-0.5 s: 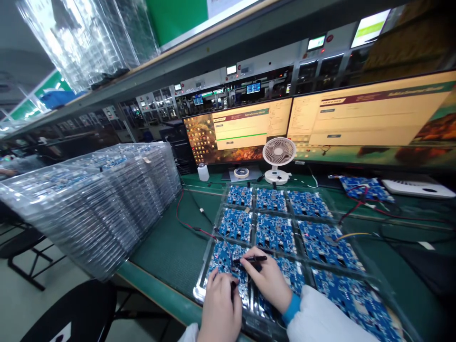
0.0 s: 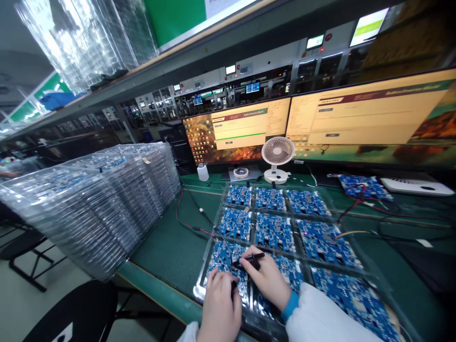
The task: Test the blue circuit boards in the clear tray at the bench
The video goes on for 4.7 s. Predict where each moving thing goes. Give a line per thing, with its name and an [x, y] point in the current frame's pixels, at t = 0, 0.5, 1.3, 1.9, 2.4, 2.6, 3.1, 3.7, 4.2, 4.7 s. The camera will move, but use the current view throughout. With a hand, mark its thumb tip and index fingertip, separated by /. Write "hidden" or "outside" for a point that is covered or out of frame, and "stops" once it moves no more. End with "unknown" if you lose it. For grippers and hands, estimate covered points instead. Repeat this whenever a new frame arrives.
black marker pen: [249, 259] [271, 266] [433, 297] outside outside [406, 295] [391, 292] [360, 273] stops
red and black test cable: [202, 232] [202, 232] [202, 232] [211, 226] [217, 238] [217, 237] [219, 232] [225, 230] [235, 235] [235, 236]
clear tray of blue circuit boards: [276, 243] [276, 243] [276, 243] [276, 243] [276, 243] [276, 246] [274, 244] [264, 235] stops
left hand: [231, 287]/[240, 285] [231, 273]/[237, 270] [219, 250]/[222, 237] [213, 235]/[214, 231] [228, 256]/[226, 260] [227, 254]/[225, 253] [229, 247]/[229, 254] [241, 252]/[241, 255] [268, 259]/[269, 269] [268, 262]/[269, 271]
right hand: [241, 256]/[243, 263] [264, 262]/[263, 266] [393, 290]/[384, 288] outside [439, 302]/[408, 286] [388, 308]/[371, 285] [379, 301]/[363, 287] [351, 283]/[338, 267] stops

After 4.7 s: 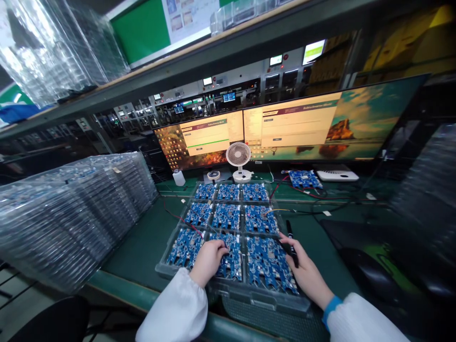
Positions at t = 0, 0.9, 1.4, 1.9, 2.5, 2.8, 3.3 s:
red and black test cable: [197, 230] [198, 228] [197, 228] [196, 228] [189, 227] [190, 222] [194, 220]
left hand: [227, 248]/[227, 256] [226, 252]/[226, 258] [226, 251]/[226, 255] [227, 253]/[226, 257] [203, 239]/[206, 236] [206, 232]/[208, 228] [210, 228]/[211, 228]

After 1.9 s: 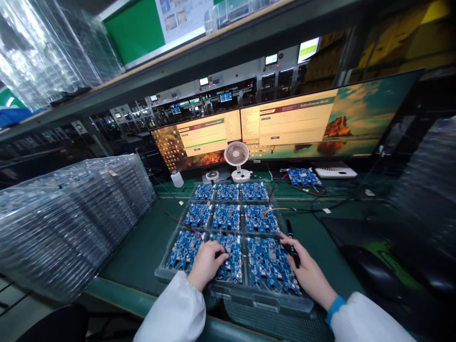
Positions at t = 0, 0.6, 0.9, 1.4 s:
left hand: [227, 254]/[227, 258] [202, 241]/[205, 237] [206, 233]/[208, 229] [209, 229]/[211, 229]

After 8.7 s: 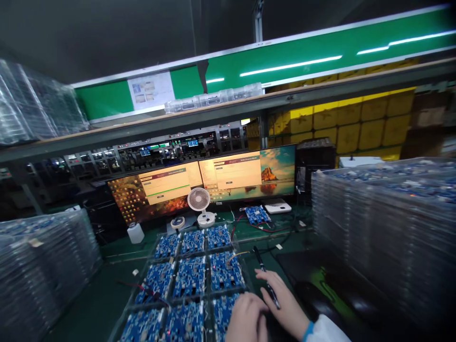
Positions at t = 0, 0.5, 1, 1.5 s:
left hand: [253, 308]/[262, 302] [222, 259]/[225, 255] [227, 263]/[228, 265] [227, 263]/[229, 267]

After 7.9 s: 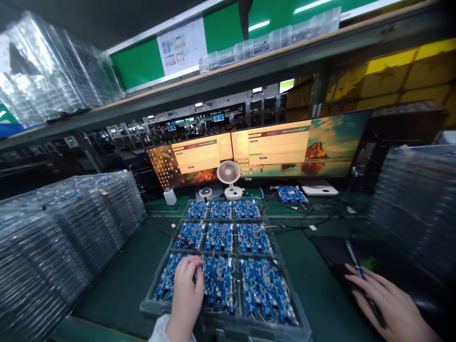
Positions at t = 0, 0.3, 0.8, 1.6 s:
left hand: [198, 267]/[204, 266] [197, 269]/[200, 264] [217, 275]/[220, 283] [215, 274]/[217, 284]

